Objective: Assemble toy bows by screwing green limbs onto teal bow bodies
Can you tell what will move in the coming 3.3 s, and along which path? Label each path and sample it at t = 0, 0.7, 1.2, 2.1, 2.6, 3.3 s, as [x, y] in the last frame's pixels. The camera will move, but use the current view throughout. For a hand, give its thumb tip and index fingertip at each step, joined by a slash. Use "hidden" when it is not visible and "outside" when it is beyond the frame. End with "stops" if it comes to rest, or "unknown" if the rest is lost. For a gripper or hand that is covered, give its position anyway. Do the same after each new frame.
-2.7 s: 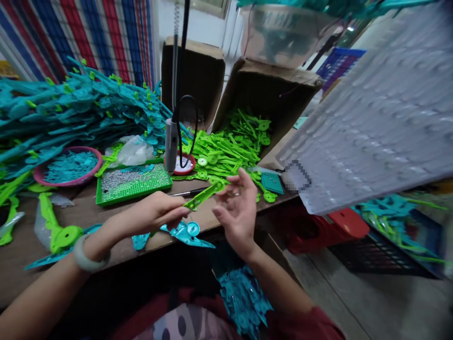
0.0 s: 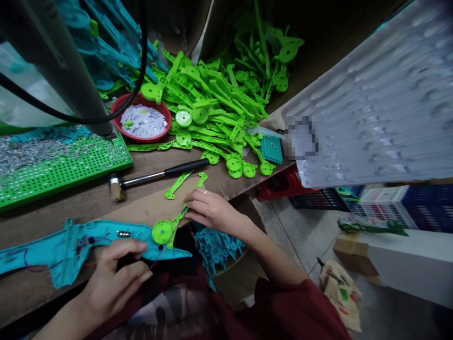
green inner limb half: [181, 215] [177, 220] [177, 221] [168, 227] [166, 226] [160, 233]
teal bow body: [69, 252] [60, 260] [60, 262] [50, 269] [49, 268] [42, 272]
left hand: [140, 263]/[146, 269] [146, 252]/[160, 238] [136, 256]/[154, 242] [148, 250]/[151, 256] [147, 251]/[151, 255] [141, 248]/[143, 258]
right hand: [186, 216]/[189, 212] [191, 221]/[182, 216] [179, 223]/[183, 223] [176, 228]/[171, 230] [174, 231]/[174, 232] [164, 233]/[172, 234]

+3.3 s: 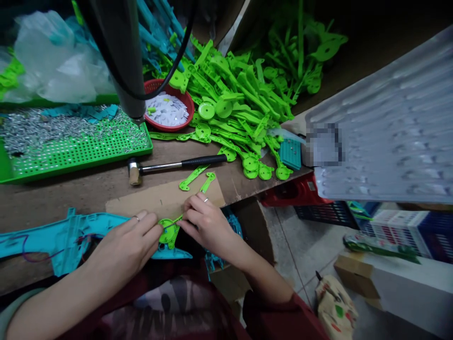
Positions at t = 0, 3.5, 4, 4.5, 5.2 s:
green inner limb half: [179, 220] [184, 199] [184, 199] [184, 199] [194, 194]
teal bow body: [69, 241] [50, 206] hidden hidden [34, 262]
right hand: [177, 222]/[184, 224] [203, 78]/[195, 83] outside unknown

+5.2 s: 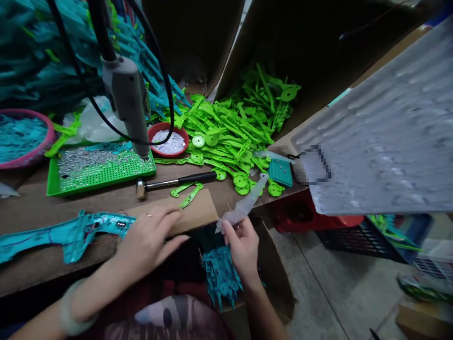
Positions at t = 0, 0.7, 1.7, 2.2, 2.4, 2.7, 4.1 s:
green inner limb half: [185, 203] [173, 211] [178, 213] [177, 211] [177, 210] [176, 208] hidden
green limb cover with disc: hidden hidden hidden hidden [247, 79] [244, 132] [173, 209]
translucent plastic blade: [243, 205] [182, 209] [180, 216] [183, 213] [183, 213] [183, 213] [190, 205]
teal bow body: [79, 236] [80, 229] [95, 221] [91, 218] [89, 216] [85, 213] [77, 222]
left hand: [187, 238]/[188, 216] [159, 243]/[158, 220] [157, 246]/[167, 226] unknown
right hand: [221, 221]/[223, 220] [173, 215]/[178, 215] [187, 209]/[191, 192] [217, 129]/[216, 121] [264, 46]/[259, 58] [278, 67]/[273, 91] [152, 247]/[157, 215]

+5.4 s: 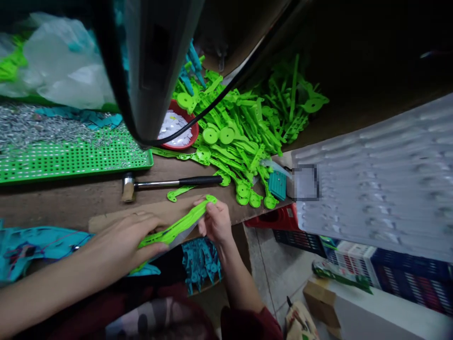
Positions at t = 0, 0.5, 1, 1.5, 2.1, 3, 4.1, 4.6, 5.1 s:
green limb cover with disc: [177, 228] [171, 227] [175, 226] [172, 228] [174, 230] [105, 252] [141, 226] [146, 225] [151, 223]
translucent plastic blade: [180, 238] [177, 236] [179, 236] [177, 237] [181, 238] [115, 260] [126, 232] [138, 225] [149, 219]
teal bow body: [7, 253] [7, 253] [7, 253] [7, 253] [7, 253] [7, 253] outside outside [13, 234]
gray electric screwdriver: [156, 61] [156, 61] [156, 61] [156, 61] [156, 61] outside [184, 100] [287, 195] [262, 200]
left hand: [166, 243]/[170, 228] [160, 244]/[162, 239] [164, 237]/[169, 233] [158, 243]/[154, 239] [134, 249]/[140, 241] unknown
right hand: [207, 202]/[193, 206] [204, 200]/[192, 204] [205, 198]/[192, 205] [206, 202]/[194, 205] [161, 238]/[167, 251] [44, 85]/[60, 6] [65, 97]/[90, 77] [220, 176]/[231, 163] [199, 195]/[202, 176]

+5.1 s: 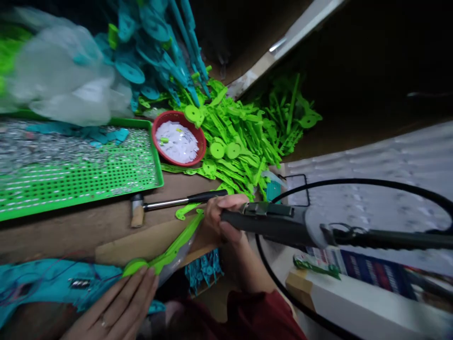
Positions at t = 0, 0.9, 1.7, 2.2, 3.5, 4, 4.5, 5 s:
green limb cover with disc: [167, 255] [160, 250] [170, 252] [169, 249] [150, 256] [161, 254] [163, 252] [171, 263]
translucent plastic blade: [175, 262] [163, 259] [175, 262] [170, 264] hidden [176, 250] [180, 256] [183, 261]
teal bow body: [8, 293] outside outside outside outside outside outside outside
gray electric screwdriver: [276, 225] [171, 107] [344, 298] hidden [272, 174] outside outside [242, 173]
left hand: [134, 322]/[157, 289] [145, 304]/[161, 274] [141, 307]/[161, 275] [142, 308]/[162, 275] [128, 294]/[145, 266] [130, 296]/[146, 270] [137, 309]/[145, 276] outside
right hand: [221, 227]/[225, 208] [77, 131]/[103, 114] [237, 270]/[251, 235] unknown

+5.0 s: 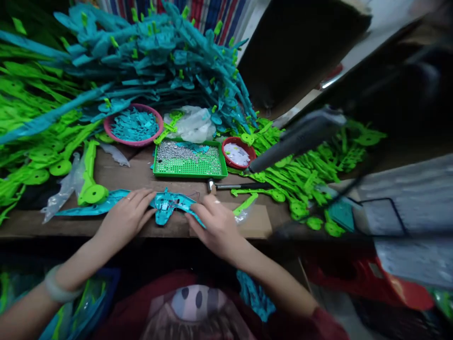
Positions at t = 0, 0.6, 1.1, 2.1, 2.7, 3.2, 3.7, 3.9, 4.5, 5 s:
teal bow body: [165, 205] [172, 211] [178, 212] [177, 208] [178, 201] [175, 201] [177, 199] [176, 199] [177, 202] [178, 204]
left hand: [155, 210]/[156, 195] [167, 201]/[174, 185] [193, 200]/[207, 187] [183, 190]/[201, 188] [184, 210]/[186, 212] [185, 210]/[190, 202] [183, 215]/[191, 205] [183, 215]/[191, 206] [187, 215]/[188, 209] [186, 218]/[186, 217]
right hand: [194, 214]/[195, 213] [188, 201]/[183, 207] [189, 214]/[187, 220] [198, 198]/[194, 199] [192, 194]/[191, 197] [189, 196]/[191, 202] [189, 197]/[189, 202] [187, 198]/[187, 197] [192, 206]/[185, 204] [188, 202]/[187, 202]

